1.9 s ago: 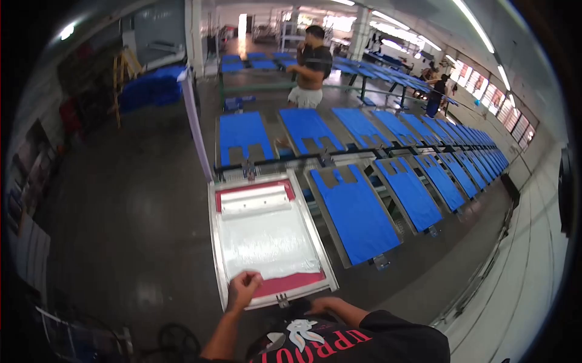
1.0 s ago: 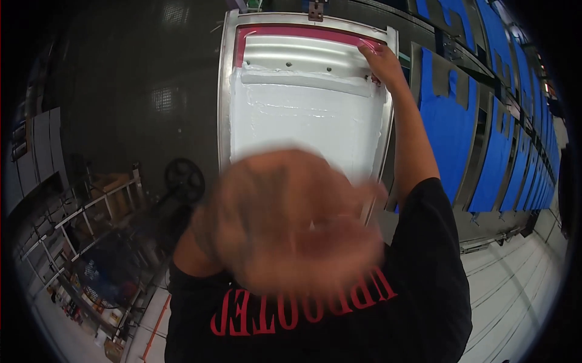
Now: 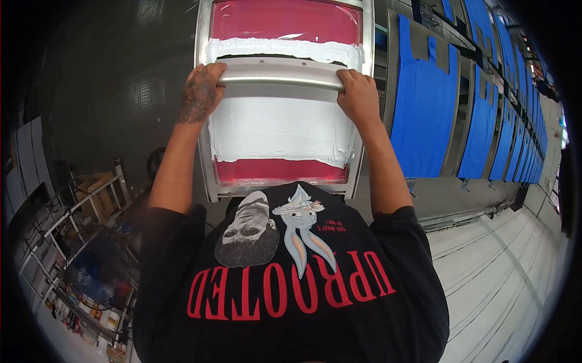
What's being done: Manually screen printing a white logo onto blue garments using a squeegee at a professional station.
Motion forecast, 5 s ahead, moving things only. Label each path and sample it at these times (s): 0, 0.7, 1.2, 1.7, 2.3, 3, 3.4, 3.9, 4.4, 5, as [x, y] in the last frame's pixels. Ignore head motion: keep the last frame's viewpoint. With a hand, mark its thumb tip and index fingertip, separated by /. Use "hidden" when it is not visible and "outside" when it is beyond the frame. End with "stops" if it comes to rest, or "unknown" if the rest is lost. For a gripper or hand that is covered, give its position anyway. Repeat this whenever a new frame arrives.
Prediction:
metal squeegee: [282, 74] [287, 207] [287, 146] [290, 79] [293, 71] [294, 75] [284, 42] [293, 117] [293, 48] [273, 53]
left hand: [220, 80]/[225, 64] [234, 171]/[232, 159] [233, 179]/[231, 170] [235, 83]/[228, 74] [239, 85]/[233, 70] [234, 99]/[229, 84] [231, 115]/[232, 108] [235, 172]/[231, 168] [241, 56]/[232, 44] [281, 205]/[274, 210]
right hand: [346, 87]/[340, 74] [343, 173]/[341, 162] [336, 183]/[336, 173] [353, 94]/[355, 87] [353, 90]/[355, 80] [355, 109]/[359, 98] [351, 126]/[352, 114] [343, 172]/[342, 164] [353, 67]/[361, 55] [350, 62]/[338, 48]

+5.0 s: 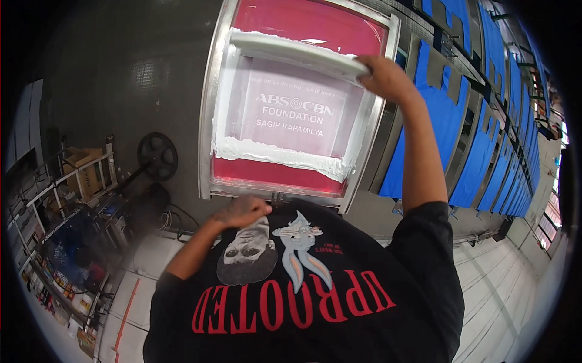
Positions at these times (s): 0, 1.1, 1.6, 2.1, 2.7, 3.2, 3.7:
metal squeegee: [298, 54] [292, 51] [277, 157] [363, 116] [445, 167] [449, 161] [446, 151]
aluminium printing screen with red mesh: [295, 103] [291, 114] [291, 102] [286, 104] [382, 138] [397, 138] [398, 137]
left hand: [269, 211]/[261, 214] [284, 214]/[280, 223] [281, 200]/[273, 206] [191, 155]/[184, 158] [308, 174]/[297, 167] [331, 181]/[321, 177] [333, 176]/[324, 179]
right hand: [365, 78]/[355, 62] [338, 71]/[340, 57] [313, 178]/[313, 167] [369, 127]/[362, 130] [449, 182]/[440, 176] [451, 173]/[442, 167] [449, 164]/[440, 161]

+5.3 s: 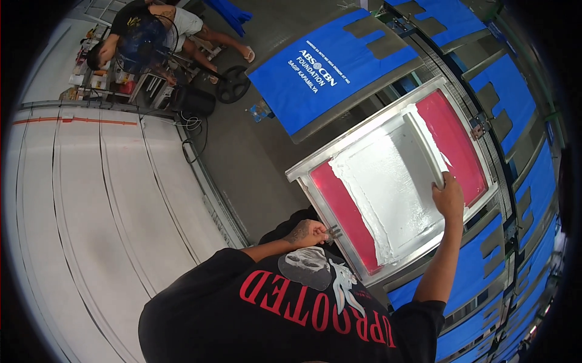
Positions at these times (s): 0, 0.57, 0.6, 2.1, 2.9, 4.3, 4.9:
metal squeegee: [422, 152] [424, 164] [420, 161] [351, 225] [394, 196] [361, 221] [442, 164]
left hand: [326, 237]/[325, 236] [331, 241]/[327, 237] [328, 240]/[324, 235] [326, 185]/[328, 184] [366, 151]/[374, 143] [333, 173]/[341, 174] [415, 130]/[419, 113]
right hand: [437, 184]/[443, 175] [441, 190]/[450, 180] [438, 188]/[447, 179] [371, 267]/[379, 261] [414, 241]/[421, 237] [388, 258]/[395, 255] [455, 208]/[463, 209]

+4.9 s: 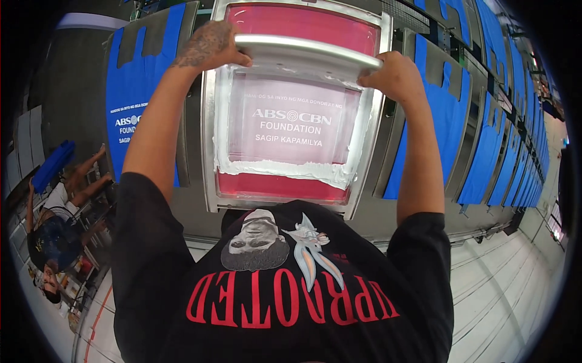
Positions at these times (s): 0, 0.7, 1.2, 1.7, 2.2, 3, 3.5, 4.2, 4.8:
metal squeegee: [306, 57] [293, 43] [280, 32] [284, 160] [333, 111] [417, 145] [457, 182] [452, 148] [458, 145]
aluminium printing screen with red mesh: [291, 113] [297, 114] [290, 118] [289, 109] [287, 106] [332, 120] [402, 148] [407, 135] [391, 130]
left hand: [248, 60]/[237, 42] [281, 219]/[267, 228] [289, 225]/[285, 230] [288, 217]/[285, 225] [284, 212]/[275, 219] [245, 178]/[242, 182] [334, 184]/[324, 178] [333, 186]/[331, 199] [369, 207]/[362, 202]
right hand: [364, 81]/[375, 70] [337, 59]/[339, 39] [319, 54]/[322, 34] [311, 171]/[305, 157] [339, 132]/[349, 126] [429, 154]/[418, 149] [464, 188]/[457, 180] [460, 152]/[450, 150] [466, 150]/[458, 146]

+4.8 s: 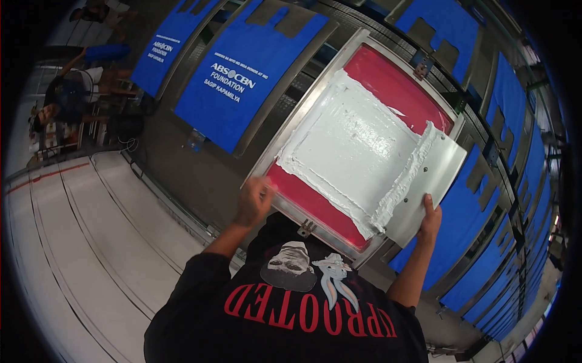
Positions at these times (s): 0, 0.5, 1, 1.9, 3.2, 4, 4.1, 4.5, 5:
metal squeegee: [421, 187] [373, 127] [324, 202] [331, 199] [327, 204] [380, 136] [361, 163] [377, 142] [351, 174]
left hand: [277, 191]/[272, 182] [297, 231]/[296, 229] [294, 229]/[288, 217] [285, 171]/[287, 162] [283, 174]/[288, 167] [336, 109]/[333, 100] [317, 130]/[314, 123] [342, 112]/[337, 101] [306, 139]/[313, 137]
right hand: [428, 193]/[423, 190] [387, 146]/[387, 133] [343, 221]/[340, 202] [369, 238]/[376, 225] [364, 236]/[372, 229] [409, 174]/[417, 171] [398, 201]/[405, 194] [409, 175]/[418, 172] [386, 211]/[394, 204]

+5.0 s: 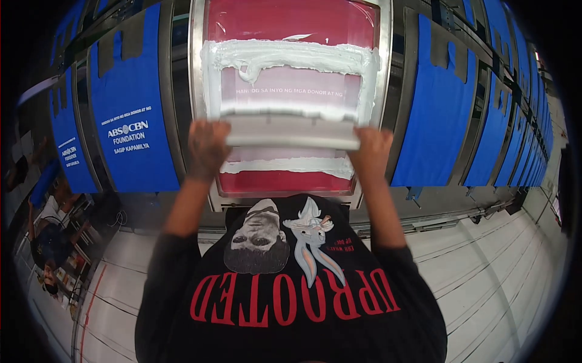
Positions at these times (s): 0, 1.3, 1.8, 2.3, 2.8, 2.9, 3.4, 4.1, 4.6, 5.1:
metal squeegee: [289, 131] [294, 47] [275, 38] [281, 87] [291, 144] [283, 119] [284, 115] [288, 180] [288, 119] [296, 63]
aluminium printing screen with red mesh: [289, 104] [289, 104] [290, 96] [288, 102] [293, 89] [285, 91] [284, 97] [288, 101] stops
left hand: [223, 131]/[226, 126] [243, 69]/[226, 34] [292, 208]/[287, 211] [292, 214]/[291, 218] [293, 201]/[288, 202] [290, 201]/[287, 204] [285, 206]/[285, 208] [235, 181]/[234, 178] [228, 121]/[223, 116] [237, 70]/[226, 58]
right hand: [352, 139]/[356, 129] [360, 62]/[371, 45] [321, 47]/[323, 30] [323, 104]/[320, 84] [318, 157]/[316, 146] [318, 137]/[321, 126] [321, 126]/[310, 114] [340, 185]/[341, 176] [353, 130]/[356, 122] [356, 79]/[365, 71]

